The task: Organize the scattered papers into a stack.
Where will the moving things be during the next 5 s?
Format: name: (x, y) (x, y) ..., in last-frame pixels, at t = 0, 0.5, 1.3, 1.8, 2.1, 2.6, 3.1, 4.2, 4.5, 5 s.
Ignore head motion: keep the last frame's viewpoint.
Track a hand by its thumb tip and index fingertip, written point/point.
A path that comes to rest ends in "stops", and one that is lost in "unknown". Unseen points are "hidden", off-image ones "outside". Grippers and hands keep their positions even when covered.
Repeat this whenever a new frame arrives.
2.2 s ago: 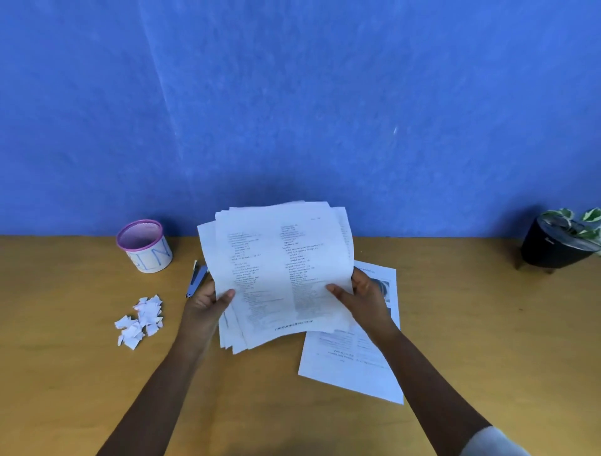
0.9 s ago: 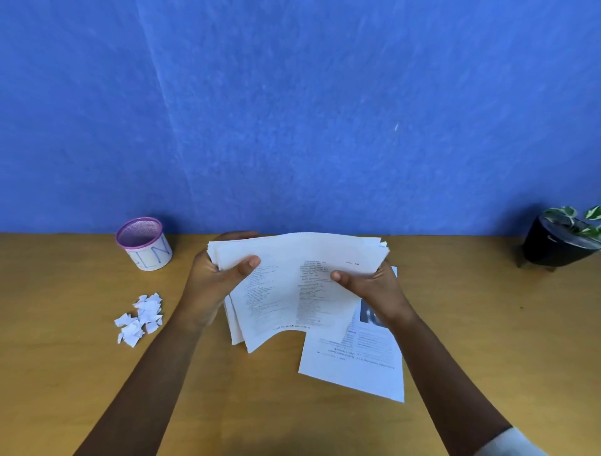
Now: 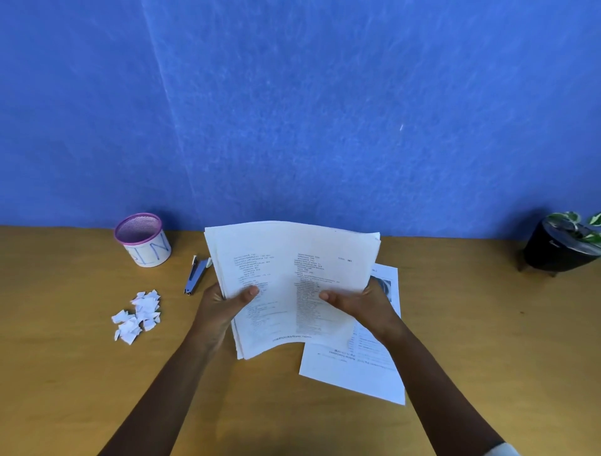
stack of printed papers: (292, 284) (289, 284) (289, 308) (288, 324) (288, 325) (288, 323) (289, 327) (311, 276) (311, 281) (312, 283)
sheet with eye photos: (357, 342) (357, 342) (357, 342) (361, 323) (360, 323) (387, 288) (307, 317) (316, 284) (319, 292) (318, 289)
left hand: (261, 295)/(259, 268) (261, 293)/(257, 276) (252, 332)/(251, 324) (250, 343)/(248, 338) (250, 344)/(248, 340) (253, 344)/(250, 340) (259, 329)/(265, 339) (271, 291)/(266, 275) (267, 259)/(263, 243) (269, 283)/(270, 272)
right hand: (319, 294)/(324, 275) (314, 302)/(321, 284) (328, 325)/(332, 319) (362, 341)/(405, 326) (364, 338)/(397, 327) (412, 297)/(410, 296) (329, 319)/(335, 310) (335, 291)/(337, 274) (340, 281)/(341, 263) (335, 291)/(335, 274)

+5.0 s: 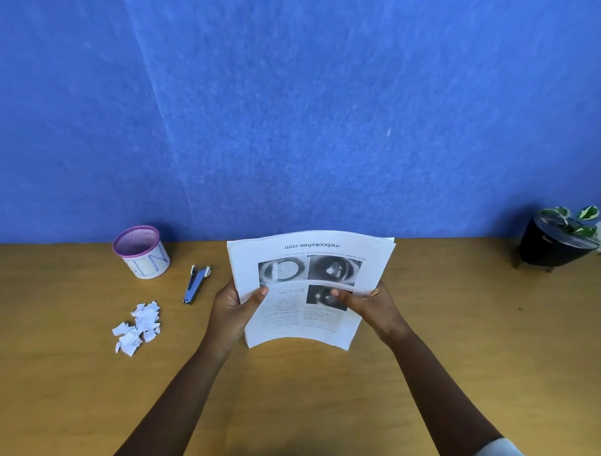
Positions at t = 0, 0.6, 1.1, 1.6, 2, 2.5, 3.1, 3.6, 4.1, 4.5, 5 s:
stack of printed papers: (307, 287) (298, 284) (281, 264) (289, 265) (295, 284) (304, 313) (303, 289) (302, 278) (306, 282) (309, 289) (309, 289)
sheet with eye photos: (307, 290) (298, 284) (281, 264) (289, 265) (295, 284) (306, 313) (305, 289) (302, 277) (306, 281) (308, 288) (309, 289)
left hand: (265, 288)/(265, 277) (261, 307)/(264, 299) (272, 301)/(265, 285) (234, 265)/(233, 260) (248, 302)/(250, 294) (271, 347)/(272, 333) (261, 273)/(269, 258) (262, 270)/(266, 257) (276, 286)/(274, 268) (278, 297)/(277, 277) (277, 299)/(277, 282)
right hand: (330, 293)/(330, 276) (327, 317)/(326, 310) (333, 306)/(329, 291) (360, 285)/(356, 273) (354, 303)/(350, 294) (343, 306)/(342, 296) (343, 276)/(338, 266) (333, 272)/(330, 257) (330, 290)/(328, 268) (331, 298)/(331, 277) (329, 313)/(331, 295)

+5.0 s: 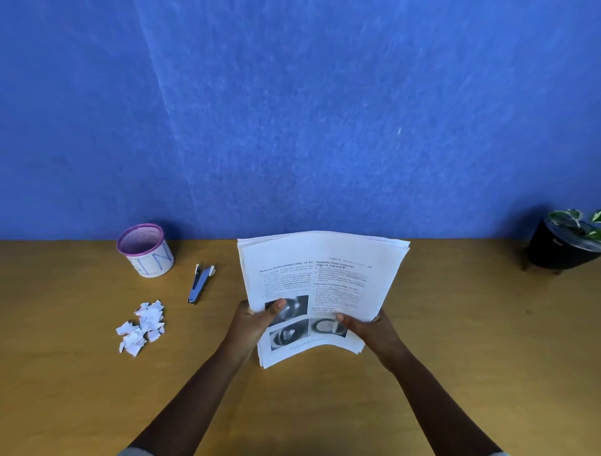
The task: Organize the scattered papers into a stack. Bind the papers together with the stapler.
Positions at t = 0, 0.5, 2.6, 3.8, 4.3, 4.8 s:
stack of printed papers: (316, 291) (314, 319) (306, 343) (312, 354) stops
sheet with eye photos: (316, 291) (314, 319) (306, 343) (312, 354) stops
blue stapler: (200, 284) (200, 284) (218, 226) (275, 244) (274, 251) (266, 255)
left hand: (284, 301)/(284, 283) (279, 304)/(278, 295) (277, 334)/(277, 330) (281, 340)/(284, 334) stops
right hand: (336, 316)/(339, 298) (339, 317)/(340, 313) (241, 241)/(243, 234) (294, 251)/(287, 247) (291, 257)/(286, 253) (282, 260)/(274, 256)

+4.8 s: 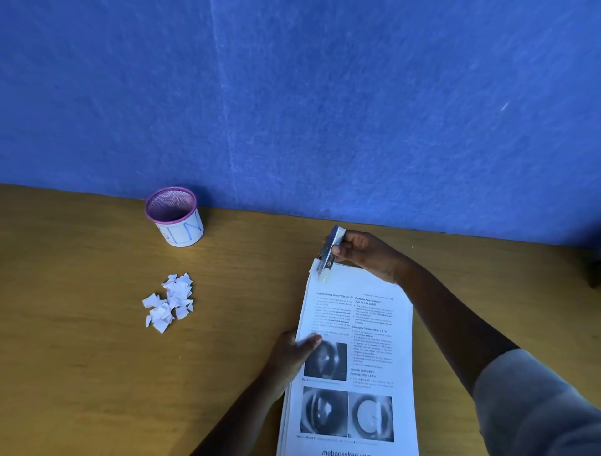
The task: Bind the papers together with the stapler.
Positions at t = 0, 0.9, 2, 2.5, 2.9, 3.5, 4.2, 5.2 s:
stack of printed papers: (353, 357) (348, 360) (344, 348) (346, 349) (348, 350) (351, 352) (363, 381) (358, 376)
sheet with eye photos: (353, 357) (348, 360) (344, 348) (346, 349) (348, 350) (351, 352) (363, 381) (358, 376)
blue stapler: (330, 252) (317, 256) (322, 245) (256, 282) (257, 281) (259, 286) stops
left hand: (321, 338)/(325, 334) (316, 272)/(312, 268) (296, 332)/(297, 326) unknown
right hand: (331, 250)/(323, 245) (317, 256)/(313, 251) (323, 245)/(328, 242) (254, 295)/(264, 285) (249, 288)/(262, 285) (339, 247)/(346, 249) (369, 273)/(356, 273) (358, 272)/(349, 272)

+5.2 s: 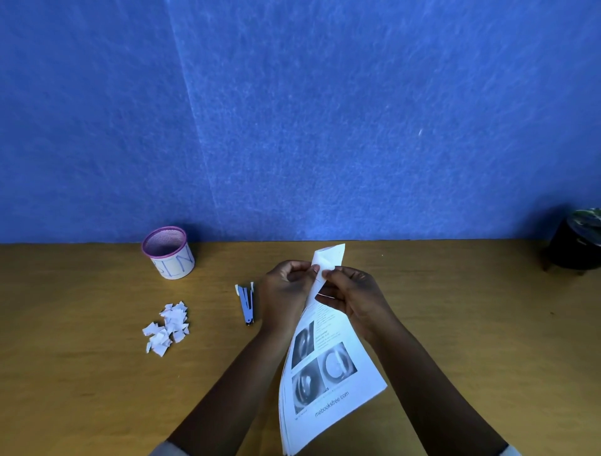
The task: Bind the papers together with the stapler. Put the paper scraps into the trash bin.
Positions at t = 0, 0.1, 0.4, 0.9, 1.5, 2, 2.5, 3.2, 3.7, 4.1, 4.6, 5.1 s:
stack of printed papers: (326, 352) (326, 351) (326, 352) (327, 353) (338, 340) (328, 322) (331, 316) (332, 315) (335, 308) stops
sheet with eye photos: (326, 352) (326, 351) (326, 352) (327, 353) (338, 340) (328, 322) (331, 316) (332, 315) (335, 308) stops
left hand: (319, 265)/(316, 265) (318, 266)/(315, 265) (317, 267)/(315, 266) (316, 268)/(315, 267) (314, 337)/(306, 332) (287, 337)/(283, 329) (295, 326)/(293, 321) (293, 327)/(276, 303) (243, 333)/(238, 307) (176, 350)/(148, 307) (168, 334)/(169, 321) (160, 299)/(165, 303)
right hand: (321, 271)/(314, 272) (320, 270)/(315, 272) (320, 272)/(316, 276) (322, 275)/(317, 278) (339, 261)/(340, 267) (360, 318)/(370, 306) (387, 320)/(372, 303) (364, 321)/(374, 312) (274, 322)/(278, 301) (184, 347)/(194, 300) (171, 334)/(170, 321) (172, 299)/(170, 296)

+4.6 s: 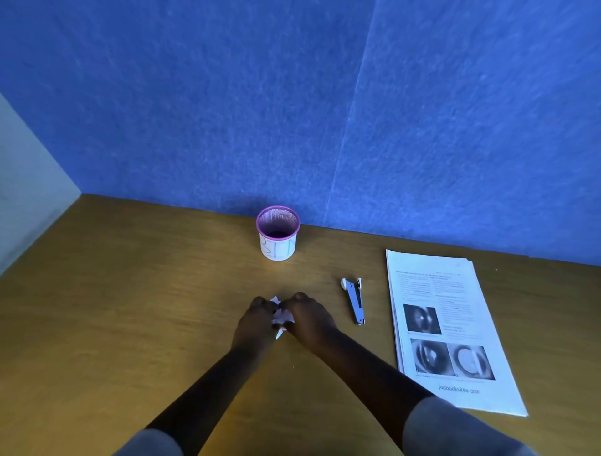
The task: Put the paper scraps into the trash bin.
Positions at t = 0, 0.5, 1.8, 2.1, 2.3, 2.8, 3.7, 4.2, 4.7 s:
pile of white paper scraps: (281, 317) (286, 314) (285, 322) (290, 334) (286, 335) (293, 330) (283, 216) (280, 233) (280, 233)
left hand: (280, 320)/(278, 306) (280, 285)/(281, 289) unknown
right hand: (283, 320)/(279, 306) (291, 287)/(285, 283) (295, 306)/(283, 288) (298, 332)/(286, 307) (302, 330)/(299, 305) (296, 329)/(292, 318) (284, 214)/(287, 219) (311, 216)/(306, 210) (296, 298)/(287, 270)

